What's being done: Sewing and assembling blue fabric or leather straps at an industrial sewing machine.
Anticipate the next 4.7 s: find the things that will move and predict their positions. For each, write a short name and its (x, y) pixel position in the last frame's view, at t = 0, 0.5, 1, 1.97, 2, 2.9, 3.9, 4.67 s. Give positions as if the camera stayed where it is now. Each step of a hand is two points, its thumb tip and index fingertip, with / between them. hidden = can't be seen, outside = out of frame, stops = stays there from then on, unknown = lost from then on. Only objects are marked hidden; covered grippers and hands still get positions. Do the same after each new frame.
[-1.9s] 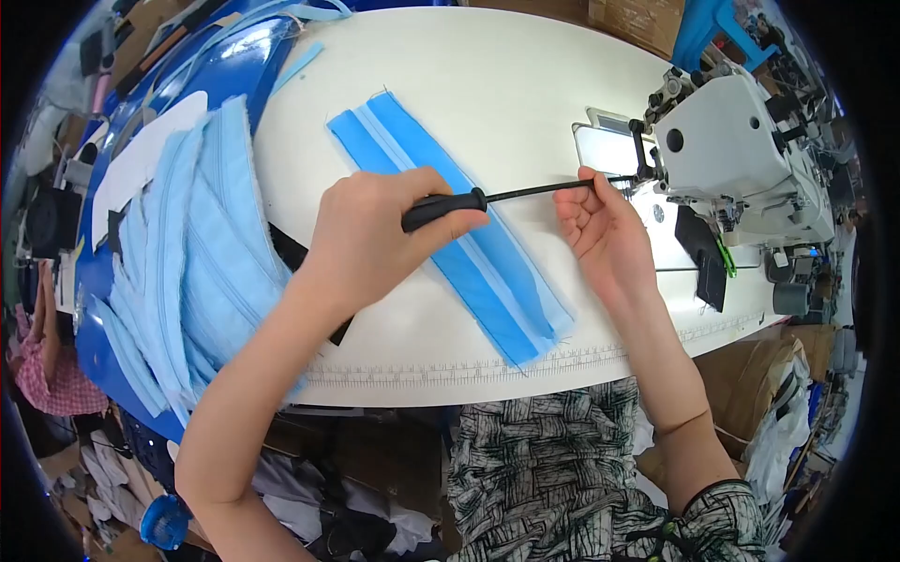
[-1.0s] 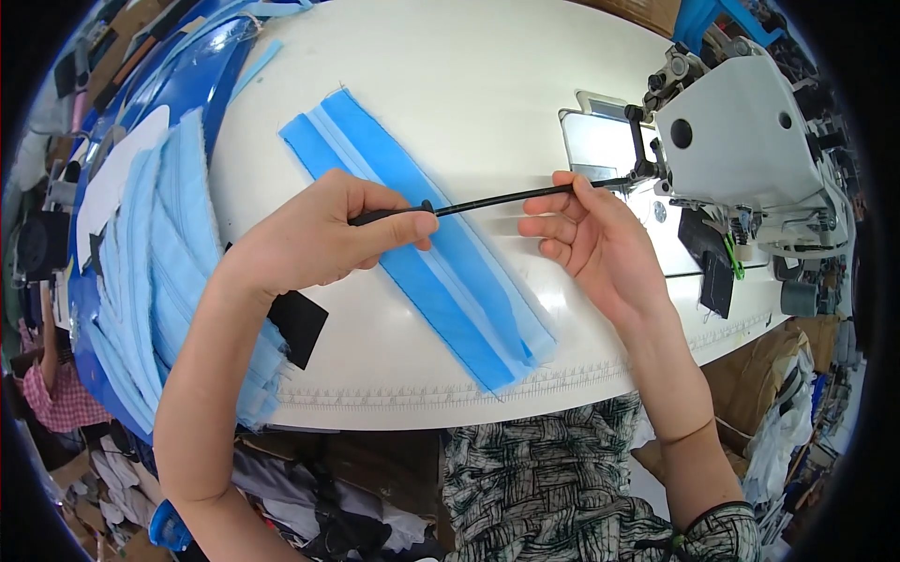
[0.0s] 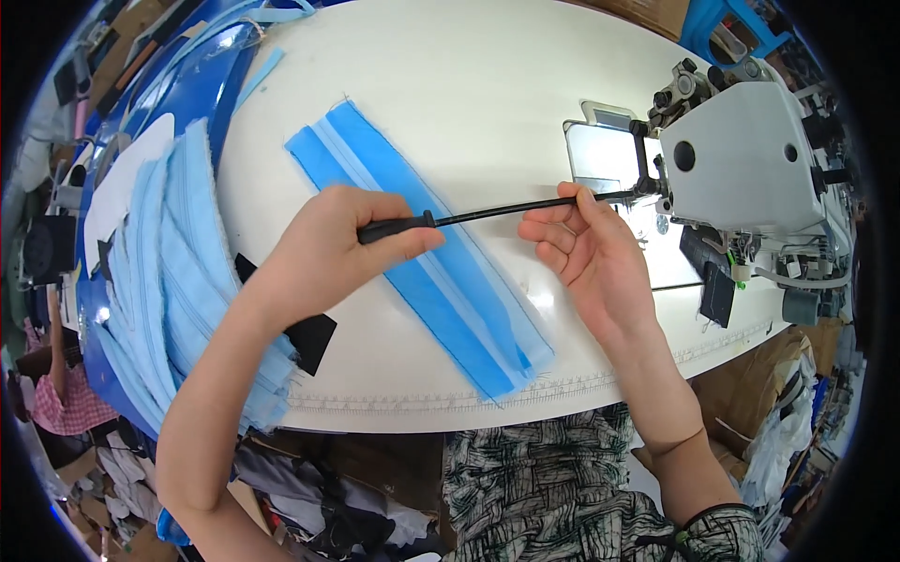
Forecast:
black screwdriver: (489, 212) (546, 208) (335, 298) (303, 458) (301, 456) hidden hidden hidden
blue zipper panel: (425, 256) (425, 256) (425, 256) (425, 256) (425, 256) (425, 256) (556, 337) (593, 335)
table drawer: hidden hidden (286, 460) (306, 384) (307, 387) hidden hidden hidden
left hand: (433, 240)/(407, 251) (507, 246)/(473, 231) (351, 405)/(359, 402) (313, 497)/(304, 491) (309, 494)/(299, 487) (306, 450)/(303, 443) (592, 257)/(604, 226) (610, 243)/(612, 215)
right hand: (593, 190)/(557, 191) (628, 181)/(601, 174) (543, 226)/(503, 225) (320, 395)/(323, 355) (322, 398)/(325, 357) (364, 392)/(357, 351) (578, 402)/(570, 389) (614, 385)/(616, 376)

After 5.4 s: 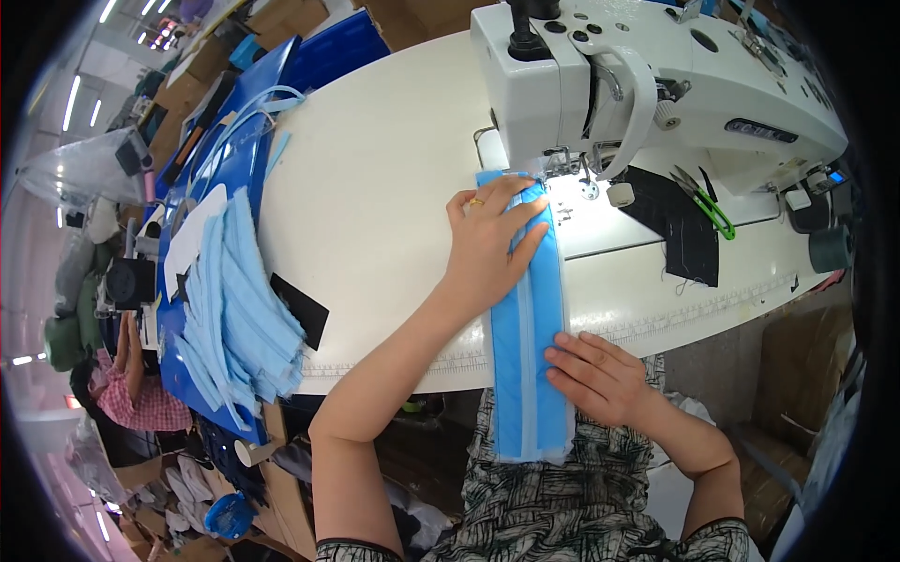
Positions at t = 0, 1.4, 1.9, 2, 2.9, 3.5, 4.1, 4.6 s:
blue zipper panel: (527, 318) (532, 287) (528, 273) (530, 269) (521, 246) (513, 225) (511, 200) (498, 181)
left hand: (541, 229)/(542, 204) (544, 243)/(550, 227) (542, 236)/(549, 221) (537, 239)/(545, 228) (541, 236)/(544, 221) (541, 235)/(551, 221) (545, 258)/(552, 244) (535, 234)/(546, 222)
right hand: (568, 382)/(560, 372) (574, 384)/(561, 371) (564, 380)/(551, 363) (565, 384)/(553, 368) (560, 372)/(557, 348) (553, 369)/(563, 328) (561, 352)/(567, 315) (558, 338)/(563, 294)

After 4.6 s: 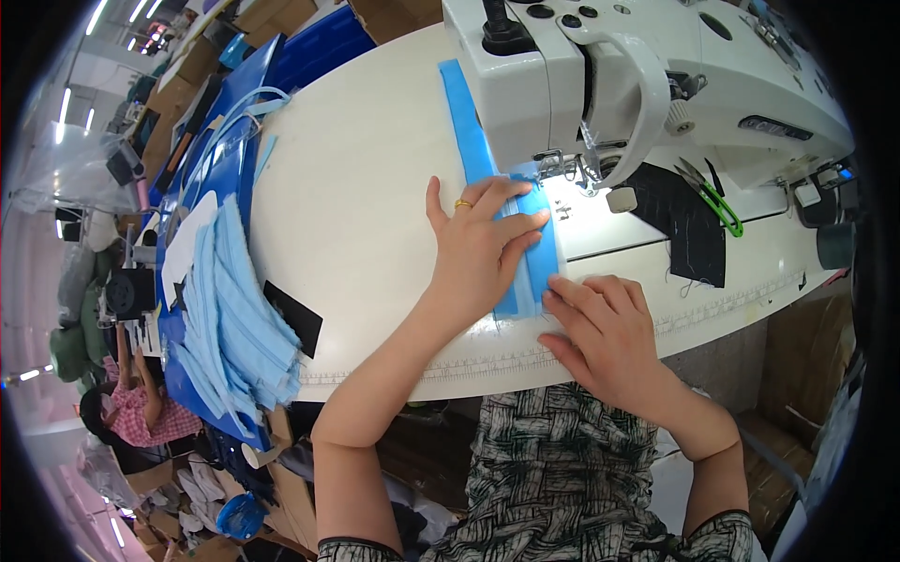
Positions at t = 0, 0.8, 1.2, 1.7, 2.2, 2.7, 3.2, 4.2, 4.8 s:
blue zipper panel: (492, 174) (485, 170) (478, 152) (476, 151) (469, 125) (463, 115) (457, 106) (422, 263) (379, 404)
left hand: (531, 234)/(541, 221) (539, 263)/(550, 250) (532, 233)/(546, 219) (535, 252)/(541, 243) (526, 225)/(532, 218) (521, 209)/(526, 199) (516, 195)/(514, 191) (444, 362)/(460, 347) (418, 436)/(400, 399)
right hand: (556, 343)/(560, 298) (558, 338)/(561, 300) (554, 320)/(557, 273) (557, 316)/(562, 276) (558, 292)/(564, 267) (554, 277)/(568, 259) (552, 278)/(568, 261) (512, 393)/(484, 336) (431, 450)/(427, 428)

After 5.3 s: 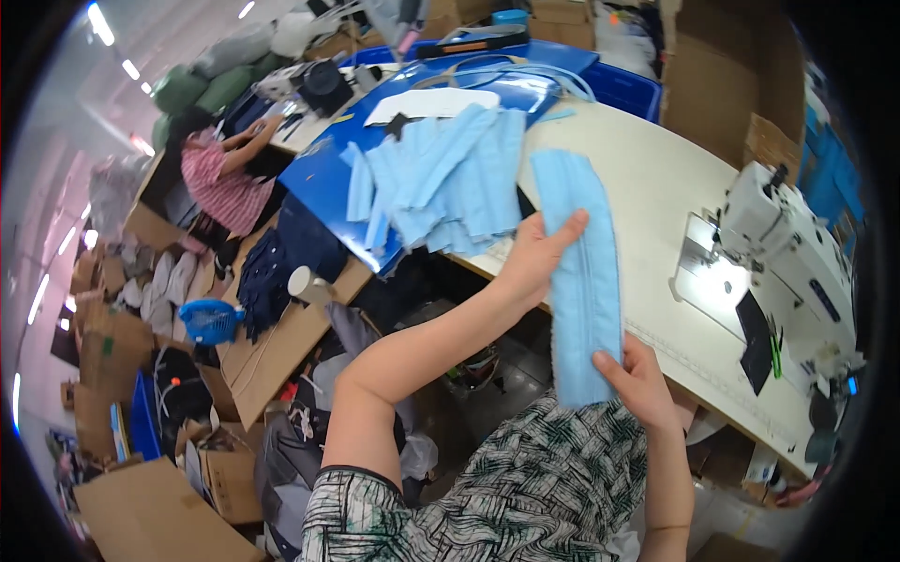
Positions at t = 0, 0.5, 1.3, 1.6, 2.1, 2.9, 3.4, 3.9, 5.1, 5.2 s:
blue zipper panel: (585, 274) (524, 191) (566, 204) hidden hidden hidden hidden hidden hidden hidden
stack of light blue zipper panels: hidden hidden hidden (511, 176) (567, 193) (554, 182) (576, 200) (579, 204) (578, 213) (579, 213)
left hand: (579, 211)/(586, 214) (515, 144)/(519, 145) (439, 176)/(436, 176) (530, 239)/(536, 241) (480, 187)/(459, 172) (569, 223)/(554, 204) (435, 192)/(403, 183) (375, 155)/(374, 143) (373, 198)/(358, 192) (375, 197)/(364, 189)
right hand: (601, 355)/(592, 332) (545, 236)/(538, 226) (581, 228)/(572, 227) (566, 227)/(553, 230) (594, 250)/(590, 249) (605, 229)/(589, 233) (600, 250)/(600, 250) (602, 252)/(600, 250) (597, 255)/(599, 249) (600, 254)/(608, 248)

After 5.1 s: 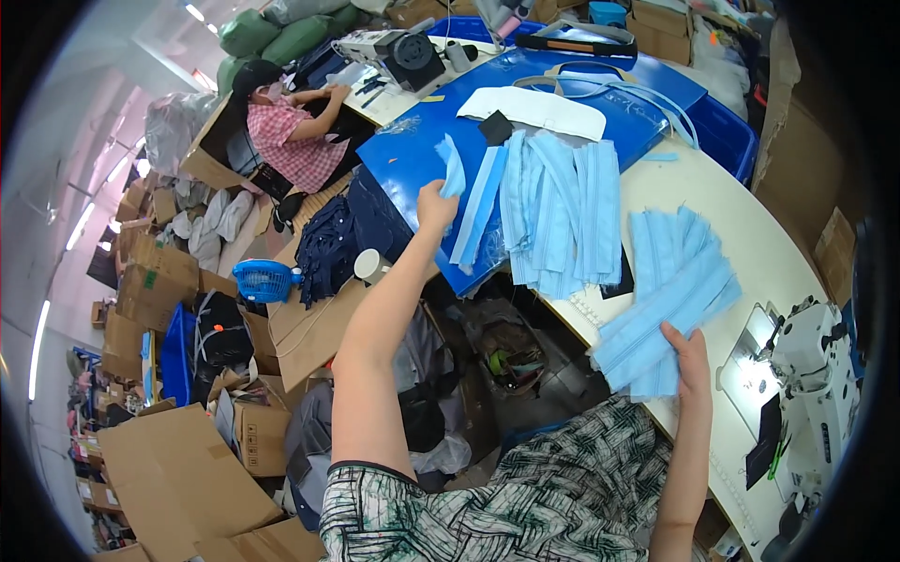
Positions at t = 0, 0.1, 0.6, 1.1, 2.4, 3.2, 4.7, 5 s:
bundle of light blue zipper panels: (450, 171) (455, 170) (470, 202) (456, 202) (520, 259) (523, 267) (458, 277) (479, 278)
left hand: (463, 197)/(447, 184) (466, 197)/(455, 184) (475, 220)/(459, 208) (461, 199)/(467, 204) (542, 261)/(549, 256) (545, 271)/(554, 267) (476, 267)/(485, 260) (504, 271)/(513, 263)
right hand: (668, 324)/(669, 311) (671, 324)/(678, 312) (691, 329)/(722, 310) (680, 304)/(703, 278) (620, 232)/(626, 240) (619, 216)/(632, 227) (564, 217)/(583, 214) (586, 216)/(602, 212)

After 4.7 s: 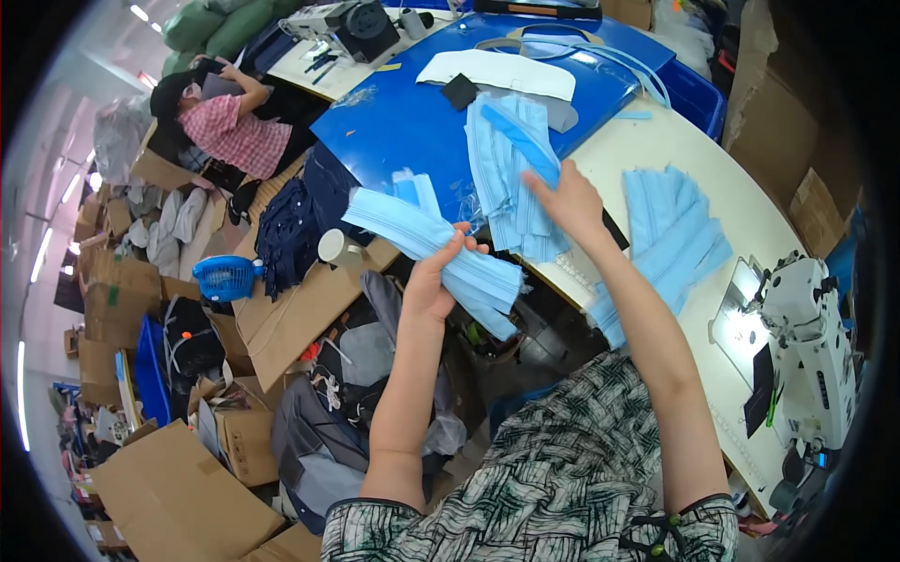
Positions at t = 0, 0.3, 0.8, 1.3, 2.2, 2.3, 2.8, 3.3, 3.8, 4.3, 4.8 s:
bundle of light blue zipper panels: (439, 247) (462, 246) (446, 245) (439, 252) (417, 236) (413, 238) (451, 237) (424, 250) (448, 247) stops
left hand: (458, 234)/(465, 227) (488, 237)/(496, 228) (459, 226)/(464, 221) (449, 234)/(454, 227) (410, 218)/(425, 205) (412, 223)/(425, 213) (453, 226)/(468, 212) (427, 229)/(425, 219) (462, 234)/(469, 220) (464, 234)/(469, 219) (468, 243)/(473, 221)
right hand: (544, 177)/(562, 174) (568, 176)/(583, 171) (523, 183)/(546, 169) (570, 174)/(560, 182) (543, 195)/(565, 198) (545, 196)/(564, 191) (483, 233)/(492, 225) (508, 186)/(522, 179) (492, 248)/(499, 241) (496, 243)/(507, 234) (500, 235)/(511, 227)

